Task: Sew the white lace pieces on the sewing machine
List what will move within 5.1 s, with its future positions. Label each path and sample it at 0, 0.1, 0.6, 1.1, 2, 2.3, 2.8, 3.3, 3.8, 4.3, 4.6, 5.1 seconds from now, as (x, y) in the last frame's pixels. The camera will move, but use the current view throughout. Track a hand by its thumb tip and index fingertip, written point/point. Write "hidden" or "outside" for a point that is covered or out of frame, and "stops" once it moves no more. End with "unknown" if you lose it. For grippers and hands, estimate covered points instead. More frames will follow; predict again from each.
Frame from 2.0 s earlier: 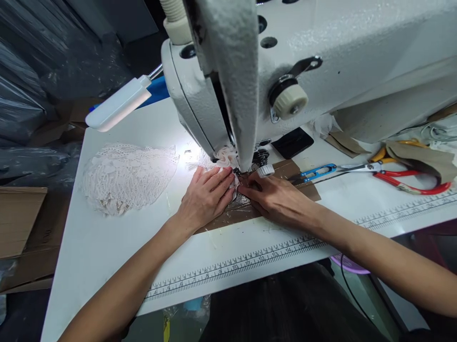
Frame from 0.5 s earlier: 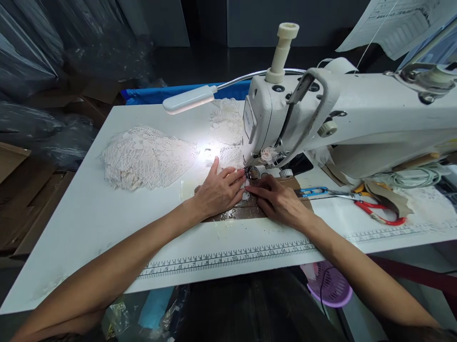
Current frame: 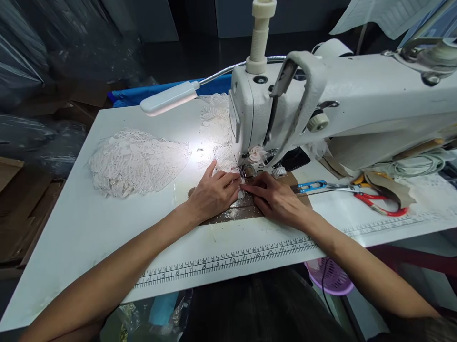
white lace piece: (227, 163) (227, 164) (226, 160) (229, 162) (229, 163) (229, 162) (229, 162) (226, 163) (227, 159) (224, 153) stops
blue thread snips: (309, 187) (309, 187) (309, 187) (309, 187) (309, 187) (309, 187) (309, 187) (301, 184) (277, 192) (247, 176) (244, 176) (251, 180)
left hand: (238, 189)/(242, 184) (238, 189)/(243, 183) (241, 183)/(241, 178) (233, 190)/(237, 188) (238, 188)/(241, 188) (239, 186)/(242, 188) (240, 191)/(242, 189) (235, 187)/(245, 187) (240, 182)/(237, 166) stops
right hand: (255, 197)/(241, 188) (255, 196)/(242, 187) (256, 192)/(244, 179) (266, 183)/(256, 174) (257, 198)/(245, 191) (268, 186)/(254, 181) (279, 181)/(264, 177) (302, 189)/(297, 184) (267, 194)/(271, 192) (245, 180)/(249, 177) (239, 178)/(244, 176) (248, 184)/(252, 183)

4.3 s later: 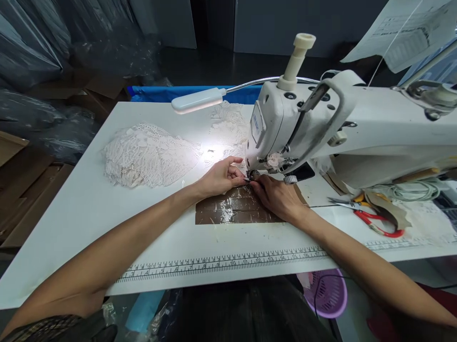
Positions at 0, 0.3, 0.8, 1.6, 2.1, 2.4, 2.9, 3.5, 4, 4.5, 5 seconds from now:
white lace piece: (236, 157) (235, 157) (236, 156) (234, 168) (240, 169) (240, 165) (238, 166) (239, 165) (239, 164) stops
blue thread snips: (253, 181) (251, 181) (258, 186) (303, 189) stops
left hand: (246, 183)/(246, 167) (246, 183)/(247, 166) (246, 185)/(248, 170) (246, 179)/(244, 180) (242, 198)/(247, 192) (245, 184)/(244, 186) (244, 189)/(247, 190) (245, 190)/(249, 192) (245, 190)/(248, 192) (244, 197)/(249, 194) (243, 196)/(248, 190)
right hand: (253, 184)/(256, 182) (248, 182)/(251, 181) (257, 188)/(259, 188) (273, 189)/(270, 191) (271, 190)/(267, 192) (268, 187)/(262, 189) (262, 195)/(250, 187) (266, 192)/(253, 185) (265, 194)/(252, 187) (260, 198)/(248, 189) (257, 193)/(249, 187)

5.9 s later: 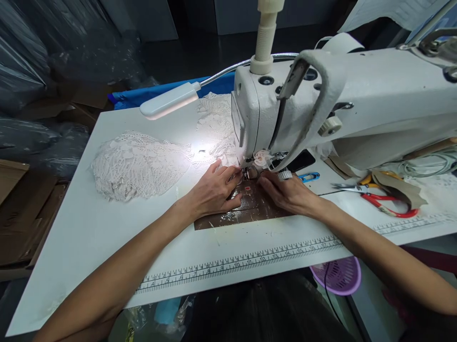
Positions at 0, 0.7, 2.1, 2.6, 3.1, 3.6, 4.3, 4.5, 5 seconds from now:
white lace piece: (228, 153) (229, 153) (228, 165) stops
white lace piece: hidden hidden hidden (137, 170) (160, 174) (203, 224) (227, 224) (229, 228) (234, 223)
white lace piece: hidden hidden hidden hidden hidden (158, 179) (171, 224) (164, 235) (162, 255)
white lace piece: hidden hidden hidden hidden hidden hidden (166, 229) (159, 243) hidden
left hand: (242, 194)/(245, 179) (241, 190)/(244, 177) (221, 188)/(224, 172) (165, 186)/(165, 194) (172, 191)/(170, 196) (182, 196)/(179, 193) (174, 245)/(166, 257) (172, 232)/(163, 237) (224, 200)/(218, 205)
right hand: (261, 182)/(259, 184) (270, 180)/(267, 183) (285, 250)/(271, 244) unknown

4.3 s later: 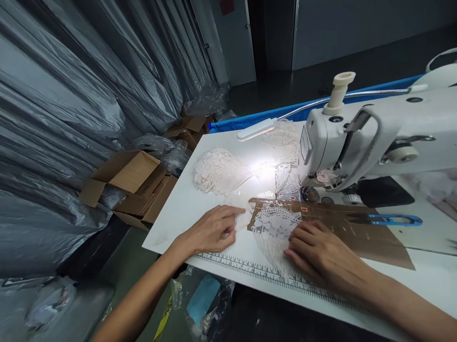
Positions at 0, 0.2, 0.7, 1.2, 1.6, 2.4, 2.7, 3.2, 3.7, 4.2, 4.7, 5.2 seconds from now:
white lace piece: (277, 233) (279, 235) (283, 235) (277, 220) (276, 219) (281, 216) (283, 217) (279, 216) (289, 221) (295, 226) (294, 228) (290, 226)
white lace piece: (236, 211) (230, 217) (227, 229) (227, 229) (227, 229) (222, 229) (236, 234) (238, 238) (271, 231) (288, 230) stops
white lace piece: (230, 215) (225, 222) hidden hidden hidden hidden hidden (225, 239) stops
left hand: (233, 229)/(226, 235) (235, 218)/(226, 220) (279, 208)/(272, 212) (279, 202)/(277, 199) (266, 190)/(267, 188) (223, 214)/(220, 215) (221, 209)/(215, 215) (247, 228)/(250, 218) (289, 216)/(286, 215) (315, 214)/(308, 197) (311, 212)/(308, 202) (313, 211)/(309, 198)
right hand: (287, 253)/(296, 259) (297, 251)/(307, 261) (323, 214)/(325, 231) (293, 215)/(293, 227) (288, 219)/(289, 221) (309, 220)/(300, 214) (311, 216)/(302, 217) (310, 216)/(304, 217) (307, 213)/(309, 207) (308, 210)/(303, 202) (315, 215)/(303, 202) (312, 213)/(305, 204)

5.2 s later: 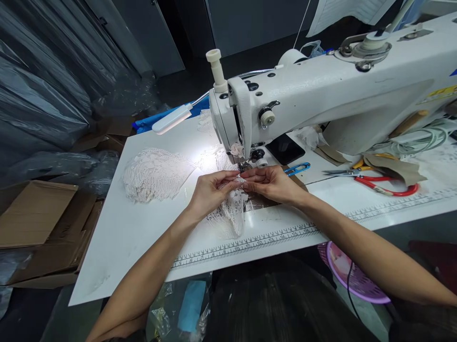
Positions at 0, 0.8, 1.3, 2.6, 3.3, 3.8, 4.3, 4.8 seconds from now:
white lace piece: (221, 159) (221, 159) (221, 159) (215, 150) stops
white lace piece: (235, 204) (237, 202) (239, 204) (227, 190) (234, 192) (233, 190) (237, 187) (236, 185)
white lace piece: (226, 209) (227, 209) (228, 209) (218, 196) (227, 196) (225, 193) (229, 191) (228, 189)
left hand: (243, 185)/(241, 174) (243, 182)/(237, 169) (242, 185)/(236, 166) (217, 159)/(224, 157) (236, 191)/(238, 184) (238, 195)/(242, 195) stops
right hand: (242, 187)/(238, 181) (242, 191)/(237, 176) (241, 183)/(236, 179) (249, 185)/(253, 188) (248, 189)/(246, 186) (253, 182)/(249, 183) (252, 189)/(242, 184) (258, 186)/(244, 182)

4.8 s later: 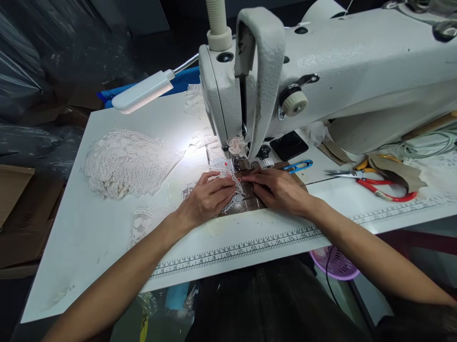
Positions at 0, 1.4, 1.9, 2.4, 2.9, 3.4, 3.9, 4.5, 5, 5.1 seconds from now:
white lace piece: (230, 184) (229, 187) (227, 182) (227, 178) (227, 177) (227, 178) (227, 178) (226, 175) (226, 170) (225, 169)
white lace piece: (220, 187) (223, 191) (223, 187) (223, 183) (223, 182) (223, 183) (223, 184) (224, 181) (223, 176) (223, 175)
left hand: (232, 194)/(239, 194) (230, 192)/(233, 182) (229, 187)/(236, 177) (228, 184)/(236, 175) (228, 183)/(236, 175) (229, 184)/(237, 175) (228, 184)/(238, 176) (229, 183)/(239, 175) (229, 174)/(235, 169) (230, 174)/(234, 169)
right hand: (255, 187)/(239, 180) (251, 198)/(237, 192) (249, 195)/(238, 190) (248, 192)/(236, 187) (249, 192)/(235, 185) (247, 194)/(234, 186) (247, 194)/(234, 186) (247, 192)/(234, 185) (245, 185)/(234, 175) (246, 184)/(235, 175)

